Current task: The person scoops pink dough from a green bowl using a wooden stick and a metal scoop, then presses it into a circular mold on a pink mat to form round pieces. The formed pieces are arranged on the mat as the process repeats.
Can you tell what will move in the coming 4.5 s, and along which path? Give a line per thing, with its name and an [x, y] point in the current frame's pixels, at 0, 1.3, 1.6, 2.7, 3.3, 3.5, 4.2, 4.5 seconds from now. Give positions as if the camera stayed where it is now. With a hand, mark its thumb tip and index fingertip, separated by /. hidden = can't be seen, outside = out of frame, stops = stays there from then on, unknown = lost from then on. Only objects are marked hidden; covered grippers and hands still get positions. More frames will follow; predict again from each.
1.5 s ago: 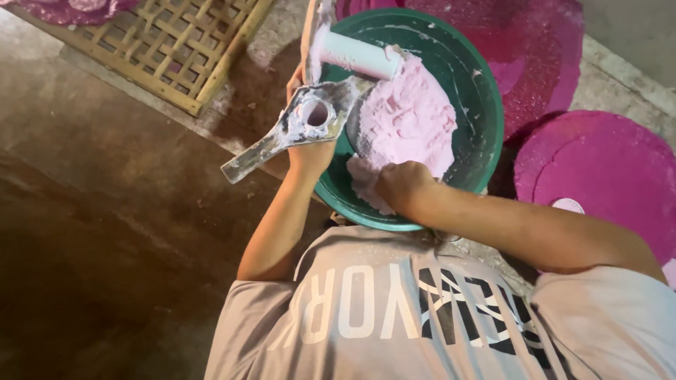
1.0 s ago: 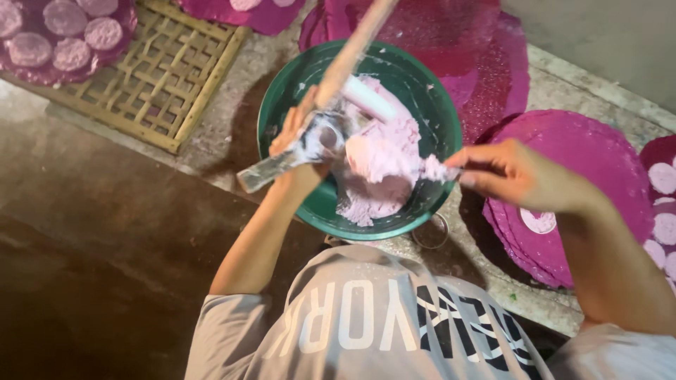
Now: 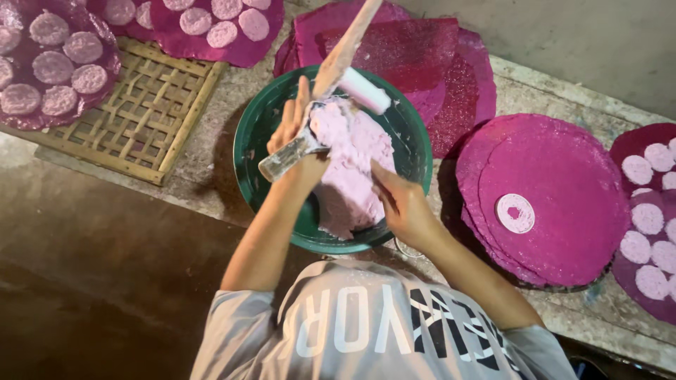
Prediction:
wooden dough press with brass barrel: [317, 127] [325, 162] [325, 159] [273, 89] [516, 250] [585, 270] [605, 227] [565, 207]
wooden scooping stick: [368, 169] [420, 166] [405, 176] [371, 186] [350, 180] stops
left hand: [335, 134]/[303, 87] [352, 173]/[344, 144] [345, 170]/[335, 127] [298, 113]/[293, 101] [483, 262]/[493, 247] [559, 279]/[564, 263] [556, 157]/[590, 131] [516, 141]/[533, 141]
right hand: [377, 187]/[373, 161] [424, 182]/[421, 175] [385, 183]/[379, 171] [367, 183]/[353, 168] [600, 297]/outside [643, 302]/outside [665, 240]/[603, 255] [614, 231]/[578, 257]

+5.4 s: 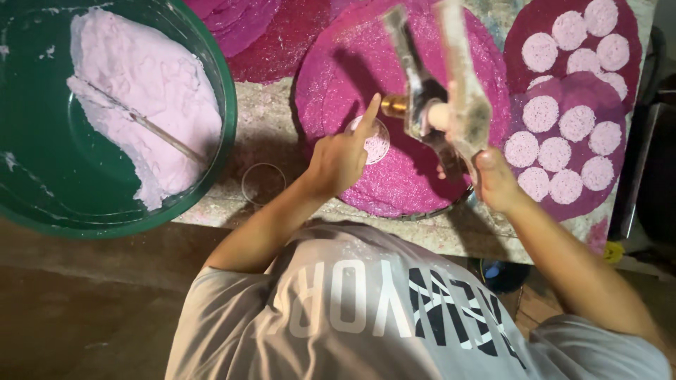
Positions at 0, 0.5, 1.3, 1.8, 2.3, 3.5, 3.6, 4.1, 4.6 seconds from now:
wooden dough press with brass barrel: [438, 113] [494, 148] [499, 154] [478, 135] [396, 85] [372, 77] [382, 73] [366, 63] [490, 87]
white ring mold: [367, 140] [367, 138] [365, 137] [360, 92] [357, 100] stops
left hand: [358, 150]/[368, 97] [352, 163]/[367, 137] [366, 167]/[349, 98] [359, 96]/[345, 51] [304, 2]/outside [303, 1]/[312, 4] outside/[317, 1] outside [376, 121]/[349, 65]
right hand: [484, 153]/[443, 143] [524, 213]/[459, 173] [521, 215]/[460, 175] [517, 192]/[453, 163] [452, 82]/[429, 128] [410, 79]/[414, 122] [415, 76]/[421, 114] [402, 80]/[400, 97] [510, 148]/[466, 119]

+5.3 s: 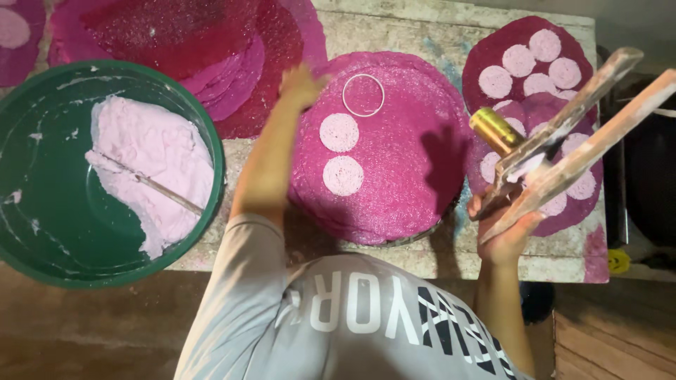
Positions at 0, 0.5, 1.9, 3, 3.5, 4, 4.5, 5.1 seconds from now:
wooden dough press with brass barrel: [530, 164] [511, 166] [483, 163] [364, 136] [366, 146] [327, 260] [304, 298] [188, 195]
white ring mold: [363, 95] [363, 95] [351, 151] [331, 156] stops
left hand: [334, 78]/[306, 58] [314, 172]/[317, 145] [344, 170]/[349, 158] [279, 86]/[301, 104] [282, 87]/[304, 103] [368, 279]/[395, 249] [261, 319]/[277, 280] [201, 223]/[206, 203]
right hand: [547, 220]/[513, 173] [530, 216]/[483, 174] [507, 208]/[460, 179] [391, 141]/[407, 158] [400, 148]/[412, 171] [402, 290]/[417, 221] [396, 322]/[409, 293] [344, 149]/[306, 127]

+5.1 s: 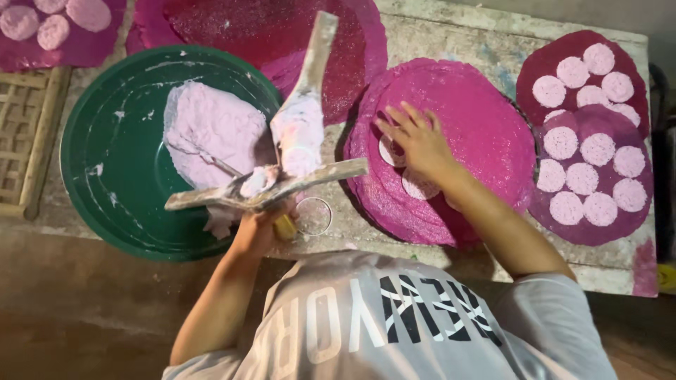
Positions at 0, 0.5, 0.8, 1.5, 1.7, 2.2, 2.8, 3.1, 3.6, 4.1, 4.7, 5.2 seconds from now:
wooden dough press with brass barrel: [277, 174] [267, 173] [259, 168] [183, 189] [127, 189] [110, 203] [106, 190] [188, 187] [173, 185] [158, 188] [132, 150] [134, 141]
wooden scooping stick: [213, 160] [213, 160] [213, 160] [213, 160] [213, 160] [208, 135] [274, 182] [259, 157] [232, 172] [224, 173] [222, 156] [236, 154]
left hand: [288, 200]/[290, 183] [278, 195]/[279, 189] [274, 193]/[276, 187] [210, 213]/[204, 198] [169, 205]/[149, 191] [146, 196]/[99, 182] [145, 184]/[92, 163] [214, 196]/[172, 158] [205, 199]/[177, 159] [178, 184]/[133, 136] [156, 152]/[117, 125] [154, 140]/[112, 110]
right hand: [409, 143]/[376, 120] [406, 148]/[387, 131] [411, 148]/[397, 138] [411, 132]/[397, 122] [317, 160]/[300, 150] [248, 140]/[227, 132] [284, 179]/[280, 178] [267, 160]/[268, 156] [254, 185]/[249, 179] [224, 190]/[217, 180] [205, 175]/[187, 149] [234, 175]/[222, 151]

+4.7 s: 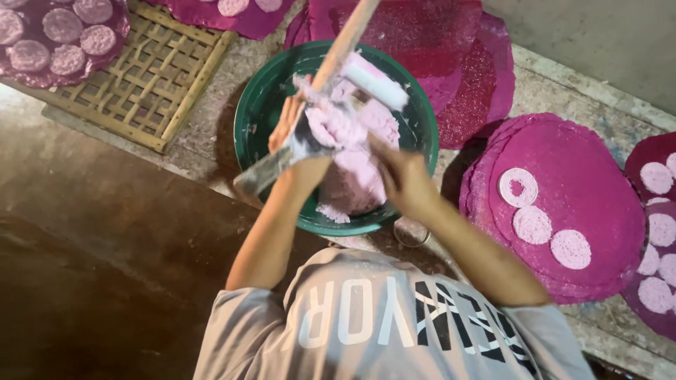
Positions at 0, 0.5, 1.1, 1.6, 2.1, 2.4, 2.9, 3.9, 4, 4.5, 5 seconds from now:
wooden dough press with brass barrel: [317, 121] [310, 114] [452, 170] [533, 262] [623, 197] [570, 184] [556, 175] [627, 219] [640, 229] [654, 238] [673, 254]
wooden scooping stick: [370, 148] [363, 150] [338, 163] stops
white ring mold: [518, 187] [518, 187] [518, 187] [518, 187] [518, 187] [518, 187] [518, 187] [518, 187] [518, 187] [516, 189] [524, 155]
round pink mesh mat: [556, 206] [556, 206] [556, 206] [556, 206] [556, 206] [556, 206] [556, 206] [556, 206] [556, 206] [556, 206] [535, 203]
left hand: [331, 128]/[318, 98] [323, 119]/[307, 85] [408, 213]/[427, 190] [506, 279]/[523, 248] [571, 147]/[633, 102] [528, 114]/[553, 112] [515, 104]/[534, 108] [489, 210]/[508, 192] [491, 205]/[513, 183] [511, 211]/[528, 155] [489, 165]/[470, 134]
right hand: [372, 159]/[366, 133] [375, 167]/[371, 144] [551, 149]/[527, 87] [585, 292]/[629, 265] outside/[614, 239] [617, 208]/[580, 235] [594, 198]/[570, 232] [660, 270]/[598, 232] [667, 281]/[605, 243] [674, 290]/[603, 250] outside/[622, 261]

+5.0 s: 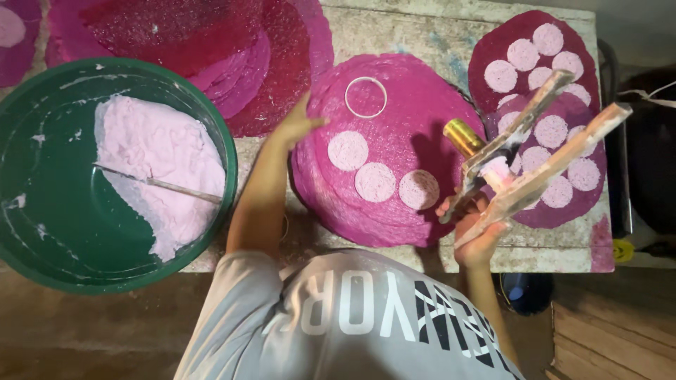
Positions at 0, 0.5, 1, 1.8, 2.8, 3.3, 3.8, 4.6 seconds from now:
wooden dough press with brass barrel: [496, 172] [498, 164] [384, 168] [366, 132] [355, 119] [370, 105] [488, 119] [385, 104]
white ring mold: [365, 97] [352, 132] [344, 148] [344, 148] [344, 148] [344, 148] [353, 136] [358, 120]
left hand: [330, 122]/[308, 90] [348, 158]/[350, 151] [296, 90]/[358, 78] [291, 83]/[301, 87] [287, 59]/[297, 63] [309, 81]/[322, 64] [349, 165]/[350, 100] [320, 32]/[339, 42]
right hand: [511, 227]/[464, 190] [512, 222]/[462, 182] [436, 177]/[410, 190] [398, 136]/[414, 173] [388, 126]/[396, 155] [404, 135]/[394, 147] [525, 164]/[468, 154] [421, 102]/[425, 140]

